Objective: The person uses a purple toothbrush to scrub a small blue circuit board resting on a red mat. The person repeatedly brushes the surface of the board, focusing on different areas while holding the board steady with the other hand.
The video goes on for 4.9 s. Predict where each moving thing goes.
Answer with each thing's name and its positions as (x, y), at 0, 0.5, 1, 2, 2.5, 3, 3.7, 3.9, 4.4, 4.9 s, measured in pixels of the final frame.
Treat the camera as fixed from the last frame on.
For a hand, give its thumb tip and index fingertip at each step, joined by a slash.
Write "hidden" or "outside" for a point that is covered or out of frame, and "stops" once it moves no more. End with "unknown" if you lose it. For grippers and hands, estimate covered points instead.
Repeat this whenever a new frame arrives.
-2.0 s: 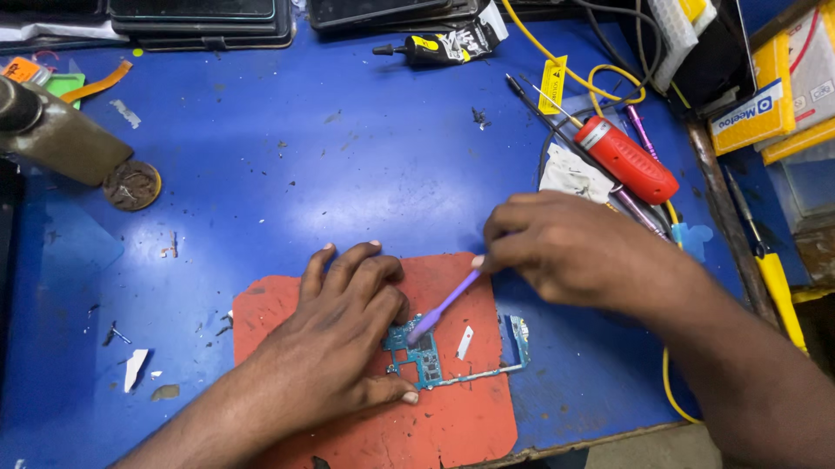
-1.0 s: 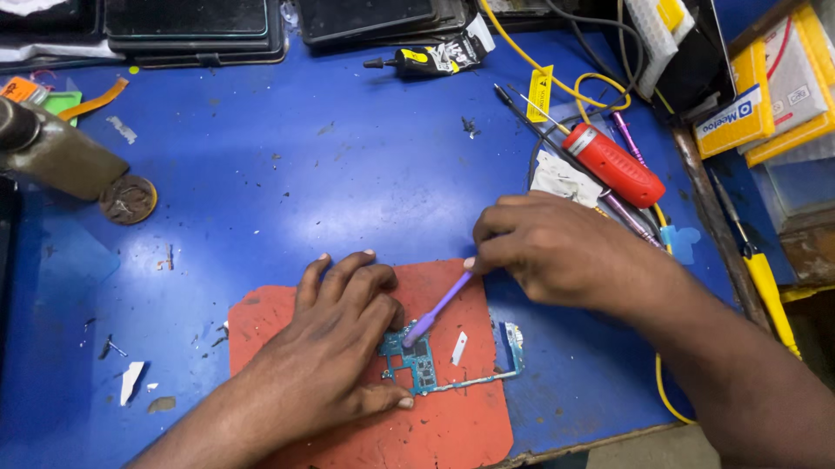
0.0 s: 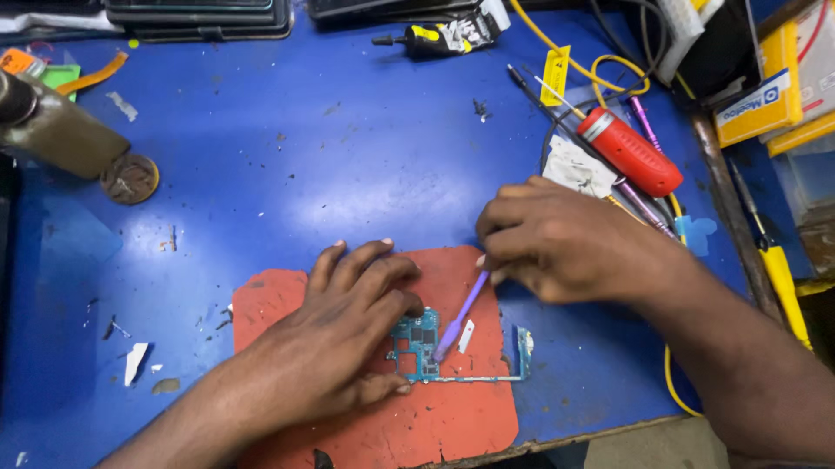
purple toothbrush: (465, 310) (444, 333) (449, 296) (448, 295) (435, 335) (447, 297) (443, 304) (447, 318) (435, 318) (449, 301)
left hand: (397, 390)/(413, 308) (403, 384)/(426, 308) (393, 381)/(415, 305) (396, 373)/(415, 311) (393, 372)/(414, 308) (399, 371)/(421, 310) (396, 375)/(420, 309) stops
right hand: (489, 286)/(480, 280) (482, 292)/(475, 286) (486, 268)/(482, 268) (487, 269)/(480, 270) (481, 294)/(480, 288) (485, 273)/(475, 272) (491, 274)/(477, 279) (486, 288)/(476, 290) (484, 282)/(482, 285) (477, 273)/(474, 273)

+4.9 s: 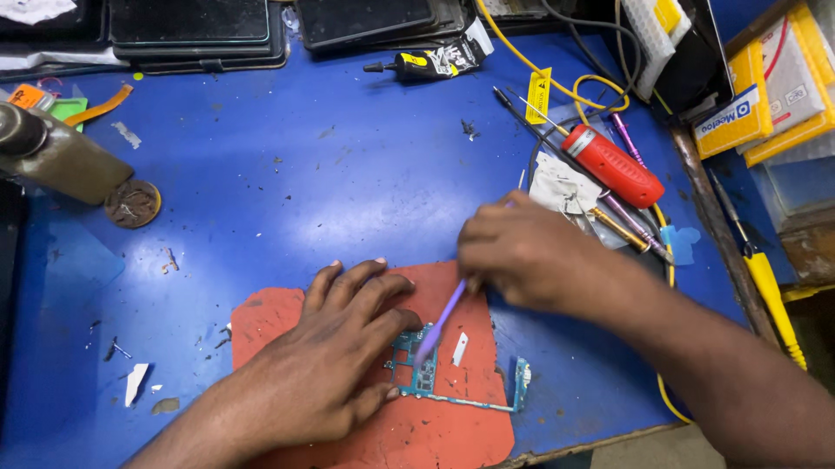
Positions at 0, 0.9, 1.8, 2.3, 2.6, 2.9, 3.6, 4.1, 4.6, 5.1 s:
purple toothbrush: (445, 315) (438, 318) (439, 320) hidden hidden hidden (396, 352) (443, 316) (445, 334) (438, 350)
small blue circuit board: (420, 362) (416, 366) (420, 367) (442, 354) (424, 341) (408, 358) (378, 370) (420, 348) (422, 360) (423, 363)
left hand: (391, 388)/(412, 322) (384, 396)/(410, 328) (383, 397)/(399, 325) (422, 387)/(445, 333) (417, 374)/(436, 328) (398, 388)/(416, 347) (355, 404)/(354, 335) (387, 378)/(401, 309) (391, 392)/(402, 326) (398, 390)/(406, 323)

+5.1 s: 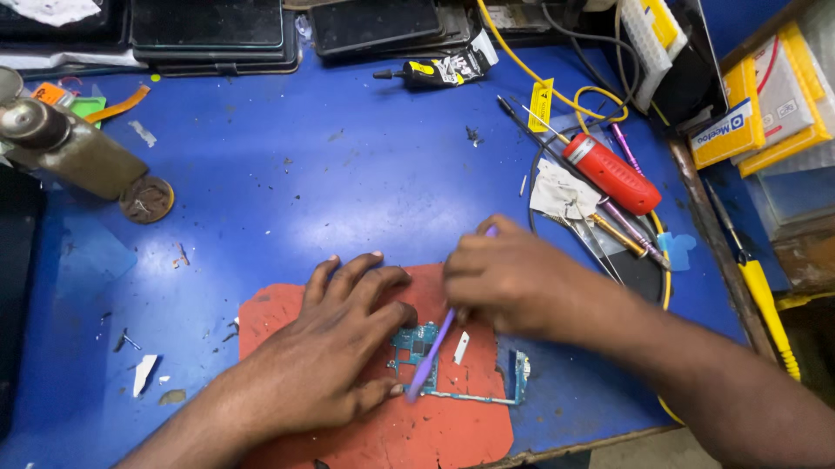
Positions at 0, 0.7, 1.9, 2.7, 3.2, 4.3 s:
purple toothbrush: (436, 347) (432, 343) (443, 324) (425, 333) (436, 319) (440, 326)
right hand: (483, 296)/(476, 297) (480, 298)/(470, 297) (509, 313)/(476, 303) (503, 321)/(471, 308) (499, 296)/(473, 289) (489, 292)/(458, 293)

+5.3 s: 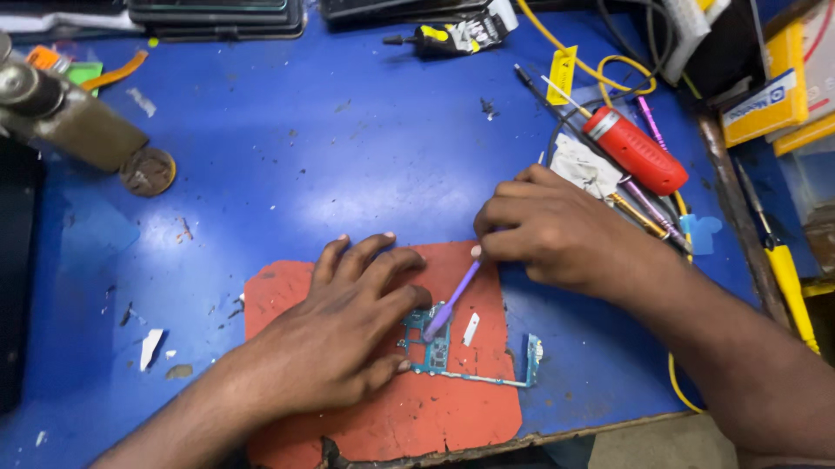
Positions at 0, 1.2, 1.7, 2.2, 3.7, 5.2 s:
purple toothbrush: (457, 294) (196, 122) (53, 81) (141, 68) (468, 287) (470, 287)
right hand: (499, 277)/(461, 278) (292, 129)/(257, 106) (126, 90)/(98, 66) (229, 79)/(195, 59) (496, 253)/(488, 255) (487, 268)/(485, 258)

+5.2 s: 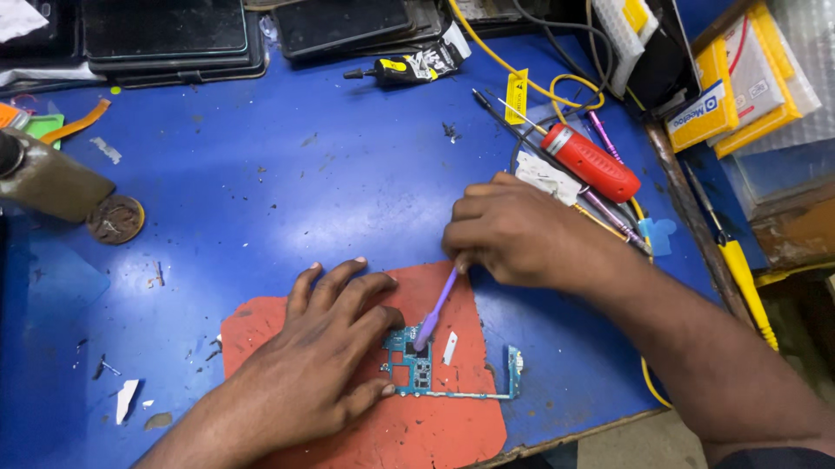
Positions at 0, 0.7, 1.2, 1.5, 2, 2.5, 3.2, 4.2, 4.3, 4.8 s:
purple toothbrush: (440, 304) (438, 326) (436, 335) (430, 352) (434, 321) (432, 311) (436, 308) (409, 333) (421, 311) (422, 361)
right hand: (454, 284)/(451, 275) (456, 291)/(454, 287) (456, 294)/(452, 288) (454, 303)/(458, 295) (452, 285)/(453, 275) (453, 289)/(450, 283) (453, 280)/(455, 271) (447, 290)/(443, 282) (447, 283)/(444, 277) (459, 303)/(445, 297)

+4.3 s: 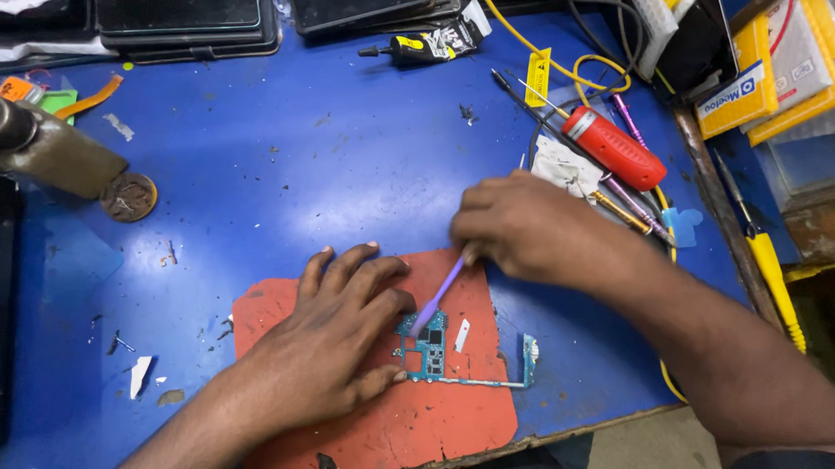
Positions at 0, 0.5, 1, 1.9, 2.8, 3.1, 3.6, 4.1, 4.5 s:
purple toothbrush: (441, 293) (441, 344) (458, 291) (445, 329) (430, 316) (425, 317) (446, 290) (431, 315) (449, 297)
right hand: (469, 266)/(465, 260) (480, 287)/(467, 280) (477, 272)/(470, 273) (477, 289)/(474, 282) (465, 272)/(464, 261) (466, 280)/(465, 271) (468, 266)/(467, 258) (468, 279)/(465, 266) (470, 276)/(472, 265)

